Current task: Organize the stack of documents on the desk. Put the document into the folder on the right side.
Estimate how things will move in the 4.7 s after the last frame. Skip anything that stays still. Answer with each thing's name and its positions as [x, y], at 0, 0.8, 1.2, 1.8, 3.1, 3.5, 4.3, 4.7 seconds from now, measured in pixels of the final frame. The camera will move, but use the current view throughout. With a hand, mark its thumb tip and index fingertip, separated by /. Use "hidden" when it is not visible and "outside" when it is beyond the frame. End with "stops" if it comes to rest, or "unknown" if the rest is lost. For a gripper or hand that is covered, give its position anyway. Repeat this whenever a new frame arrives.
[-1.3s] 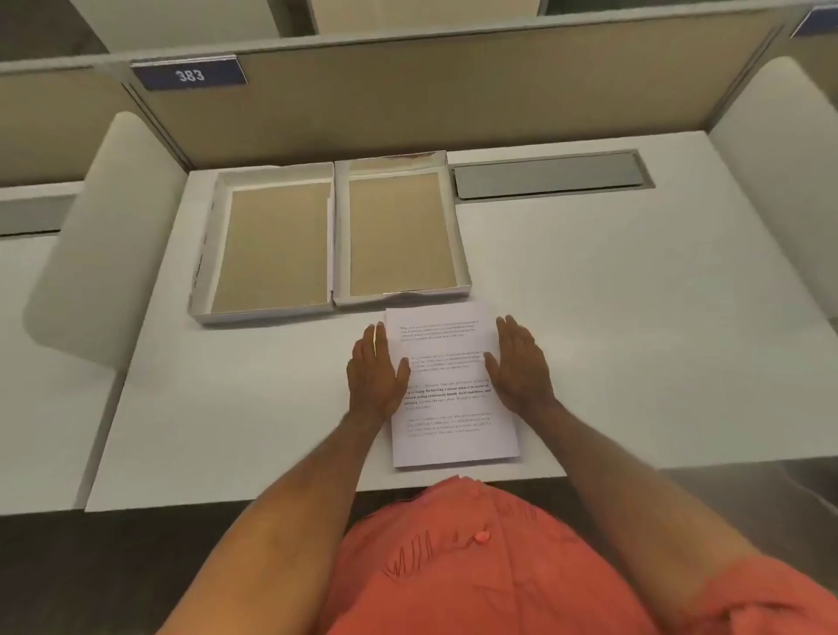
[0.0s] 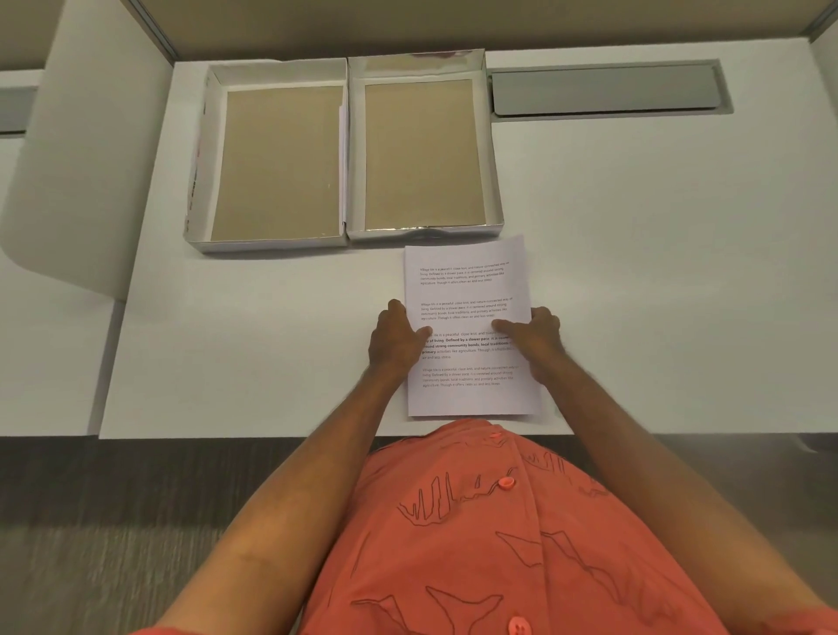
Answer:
stack of printed white papers: [469, 327] [468, 324] [472, 297] [492, 303] [449, 144] [423, 144] [420, 152] [419, 153]
left hand: [428, 330]/[404, 320] [429, 329]/[404, 317] [423, 301]/[420, 277] [428, 318]/[436, 281] [403, 228]/[400, 204] [384, 179]/[385, 171] [388, 194]/[362, 167] [379, 193]/[365, 153]
right hand: [496, 321]/[514, 322] [510, 313]/[505, 298] [528, 308]/[527, 281] [544, 324]/[545, 280] [507, 215]/[505, 191] [470, 169]/[470, 159] [467, 183]/[466, 161] [462, 181]/[466, 158]

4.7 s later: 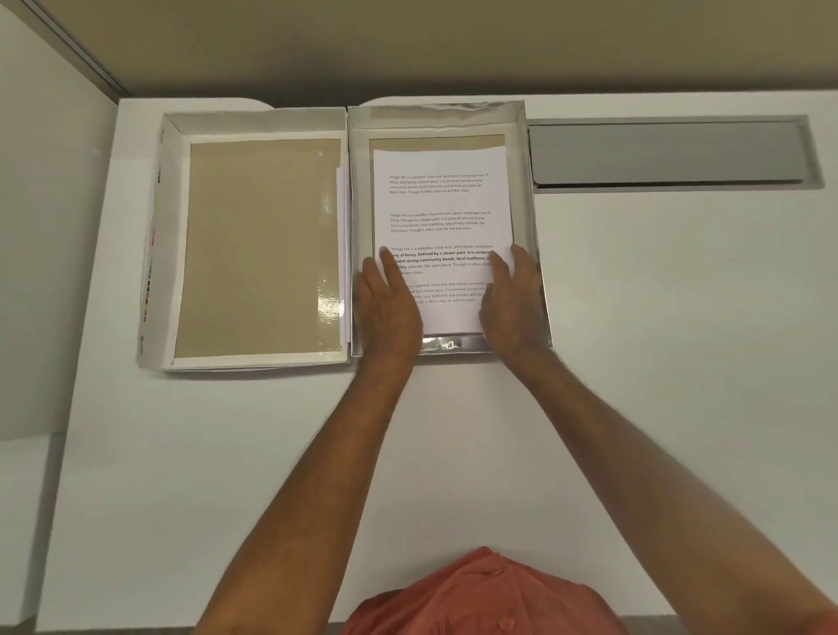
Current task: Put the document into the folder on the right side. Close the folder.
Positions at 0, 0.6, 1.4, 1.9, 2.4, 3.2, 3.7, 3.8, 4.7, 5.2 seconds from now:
white cardboard box folder with floral lid: [343, 238] [343, 238] [343, 238] [343, 238] [332, 237] [435, 209] [449, 222] [448, 224] [446, 229] [447, 231]
left hand: [393, 298]/[375, 248] [441, 356]/[413, 307] [375, 409]/[329, 374] [270, 358]/[219, 370] [267, 362]/[261, 351] [402, 353]/[410, 297] [426, 360]/[437, 315] [422, 362]/[418, 312] [389, 367]/[394, 316] [402, 373]/[394, 321]
right hand: [499, 285]/[504, 252] [508, 351]/[526, 310] [442, 422]/[448, 372] [354, 375]/[337, 357] [353, 361]/[332, 360] [569, 274]/[539, 267] [569, 310]/[566, 295] [566, 313]/[563, 294] [560, 337]/[556, 356] [554, 332]/[536, 339]

